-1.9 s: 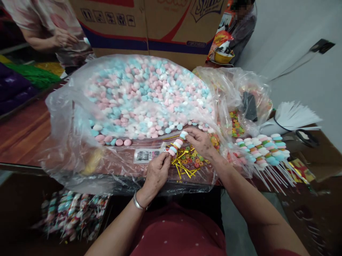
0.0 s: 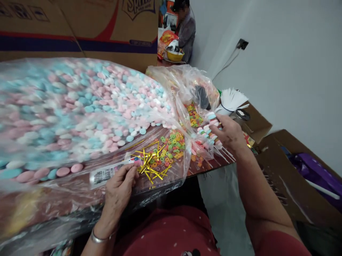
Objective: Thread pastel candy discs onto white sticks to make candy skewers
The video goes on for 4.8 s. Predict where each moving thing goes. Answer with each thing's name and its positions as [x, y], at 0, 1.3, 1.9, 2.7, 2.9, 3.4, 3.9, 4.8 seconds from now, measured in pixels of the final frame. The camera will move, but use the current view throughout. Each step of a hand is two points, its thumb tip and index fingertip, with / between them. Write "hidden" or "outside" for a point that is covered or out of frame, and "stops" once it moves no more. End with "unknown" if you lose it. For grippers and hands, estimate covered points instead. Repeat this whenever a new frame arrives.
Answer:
pastel candy skewer: [213, 121] [220, 128] [220, 128] [220, 128] [220, 128] [220, 128] [222, 131] [171, 158]
clear printed candy wrapper: [111, 172] [125, 165] [126, 163] [158, 175] [160, 177] [163, 177] [156, 177] [136, 180]
left hand: [137, 167]/[138, 168] [123, 164]/[121, 164] [125, 162]/[123, 168] [154, 177]/[153, 171] [155, 179]/[153, 185] [159, 181]/[157, 188] [154, 178]/[152, 181] [137, 179]/[135, 181]
right hand: [211, 124]/[211, 118] [176, 166]/[170, 164] [177, 166]/[171, 164] [164, 172]/[157, 175] [168, 174]/[163, 172] [168, 172]/[170, 180] [222, 144]/[219, 143] [195, 157]/[187, 155]

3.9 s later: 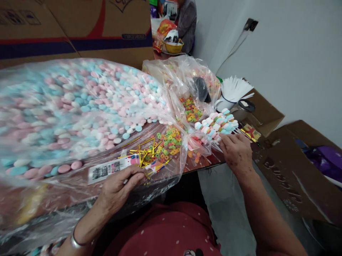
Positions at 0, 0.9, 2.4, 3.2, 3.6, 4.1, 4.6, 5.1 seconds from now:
pastel candy skewer: [219, 124] [161, 154] [155, 154] [157, 161] [156, 164] [154, 170] [152, 181] [154, 182]
clear printed candy wrapper: [146, 174] [127, 177] [123, 187] [127, 182] [129, 183] [134, 188] [136, 199] [141, 194]
left hand: [143, 175]/[144, 178] [126, 176]/[126, 178] [128, 180]/[126, 187] [131, 178]/[125, 185] [132, 179]/[124, 186] [133, 188]/[127, 193] [141, 205]/[136, 204] [152, 198]/[151, 186]
right hand: [219, 139]/[216, 137] [186, 153]/[175, 151] [181, 151]/[170, 149] [182, 160]/[174, 158] [179, 157]/[171, 156] [173, 159]/[170, 162] [168, 166]/[169, 170] [170, 168]/[173, 177]

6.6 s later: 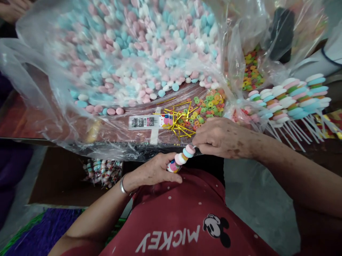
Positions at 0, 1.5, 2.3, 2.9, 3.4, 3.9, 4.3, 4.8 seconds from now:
pastel candy skewer: [182, 158] [178, 160] [179, 160] [183, 160] [180, 168] [183, 158] [179, 163] [179, 155]
clear printed candy wrapper: [171, 169] [169, 170] [168, 170] [170, 168] [172, 172] [171, 168] [168, 171] [167, 158]
left hand: [183, 181]/[180, 168] [176, 194]/[169, 178] [172, 196]/[165, 179] [181, 183]/[177, 169] [185, 186]/[178, 171] [187, 180]/[187, 159] [181, 188]/[179, 174] [179, 174]/[175, 160]
right hand: [196, 145]/[200, 152] [190, 147]/[194, 149] [193, 149]/[194, 149] [199, 150]/[202, 157] [193, 161]/[198, 168] [196, 148]/[200, 154] [194, 153]/[199, 157] [197, 147]/[203, 152]

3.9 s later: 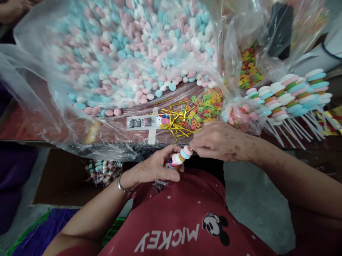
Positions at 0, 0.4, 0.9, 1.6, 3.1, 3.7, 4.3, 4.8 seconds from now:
pastel candy skewer: [180, 157] [176, 162] [176, 154] [176, 135] [167, 118] [164, 120] [161, 120] [161, 114]
clear printed candy wrapper: [168, 167] [165, 171] [164, 157] [163, 135] [148, 110] [154, 115] [154, 114] [155, 108]
left hand: [183, 179]/[184, 158] [178, 187]/[177, 173] [176, 173]/[173, 160] [167, 140]/[172, 131] [148, 87]/[153, 98] [149, 91]/[158, 101] [152, 88]/[151, 99] [143, 87]/[154, 95]
right hand: [193, 147]/[197, 153] [190, 152]/[196, 156] [193, 146]/[200, 151] [198, 138]/[202, 146] [186, 131]/[182, 135] [182, 131]/[178, 136] [174, 131]/[174, 139] [179, 133]/[175, 138]

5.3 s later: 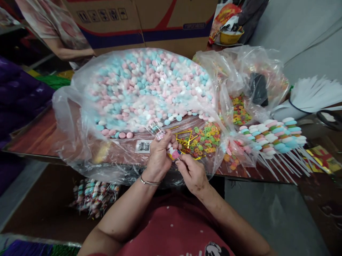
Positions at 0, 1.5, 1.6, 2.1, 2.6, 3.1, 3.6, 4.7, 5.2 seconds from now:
pastel candy skewer: [170, 147] [186, 169] [186, 169] [178, 136] [181, 130] [183, 130] [175, 155] [173, 142] hidden
clear printed candy wrapper: [165, 142] [186, 169] [186, 169] [178, 136] [181, 130] [183, 130] [175, 155] [173, 142] hidden
gold twist tie: hidden hidden hidden hidden [194, 133] [176, 142] [177, 143] [177, 149] hidden
left hand: [177, 132]/[172, 136] [186, 175]/[187, 178] [184, 175]/[186, 179] [167, 147]/[167, 156] [176, 141]/[175, 149] [177, 143]/[175, 146] [178, 160]/[181, 161] [137, 157]/[167, 179] unknown
right hand: [179, 161]/[177, 164] [191, 171]/[187, 170] [190, 171]/[189, 172] [191, 133]/[190, 138] [190, 131]/[188, 134] [179, 144]/[180, 150] [180, 159]/[181, 158] [179, 136]/[175, 140] [146, 179]/[147, 183]

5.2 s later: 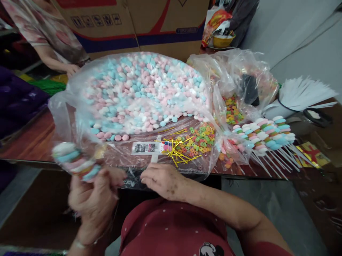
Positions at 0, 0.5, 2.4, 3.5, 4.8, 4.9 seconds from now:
clear printed candy wrapper: [151, 148] [149, 147] [178, 158] [186, 163] [181, 161] [182, 160]
right hand: [141, 180]/[143, 184] [167, 145]/[167, 150] [186, 147]/[189, 154] [196, 154]/[197, 163] [304, 147]/[298, 140] [313, 148]/[306, 142]

